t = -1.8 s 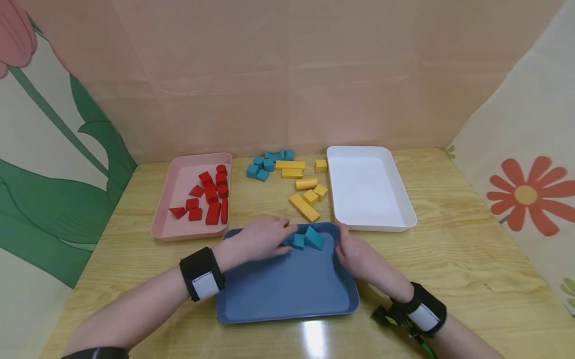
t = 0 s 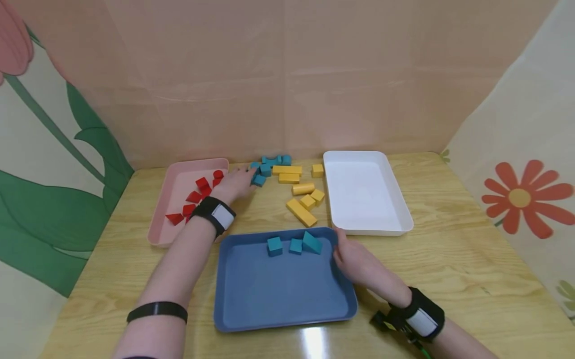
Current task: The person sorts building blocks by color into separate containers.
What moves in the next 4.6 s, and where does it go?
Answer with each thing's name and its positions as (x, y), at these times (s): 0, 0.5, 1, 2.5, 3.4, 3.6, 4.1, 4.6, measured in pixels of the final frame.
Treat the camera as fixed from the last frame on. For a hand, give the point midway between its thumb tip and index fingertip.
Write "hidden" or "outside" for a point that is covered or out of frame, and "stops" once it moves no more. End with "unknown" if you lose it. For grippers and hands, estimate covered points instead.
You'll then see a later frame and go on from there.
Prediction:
left hand: (272, 178) (270, 186) (274, 188) (282, 251) (293, 218) (293, 208) (289, 189) (284, 186)

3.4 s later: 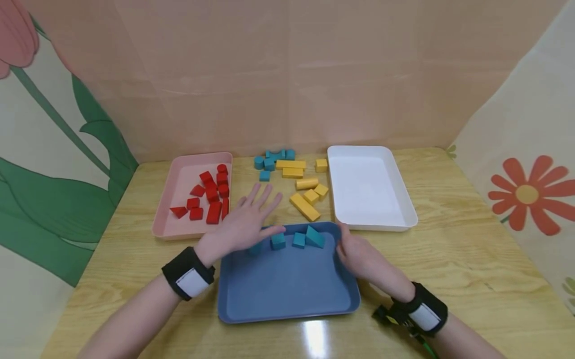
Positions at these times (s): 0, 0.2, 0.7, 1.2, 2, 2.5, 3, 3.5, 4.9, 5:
flat teal square block: (264, 176) (264, 176) (264, 176) (269, 179) hidden hidden hidden hidden (298, 257) (298, 257)
left hand: (297, 213) (297, 203) (292, 184) (288, 181) (291, 187) (300, 214) (308, 248) (323, 264) (298, 176) (297, 174)

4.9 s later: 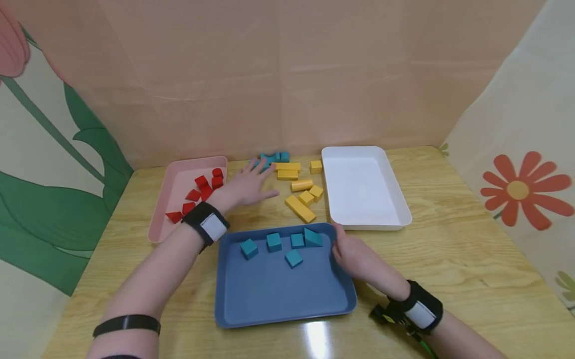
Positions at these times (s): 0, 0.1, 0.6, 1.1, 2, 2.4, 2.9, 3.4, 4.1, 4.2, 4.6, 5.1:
left hand: (292, 178) (291, 176) (290, 172) (286, 177) (291, 207) (295, 233) (299, 253) (305, 256) (311, 233) (309, 229) (293, 200) (277, 169)

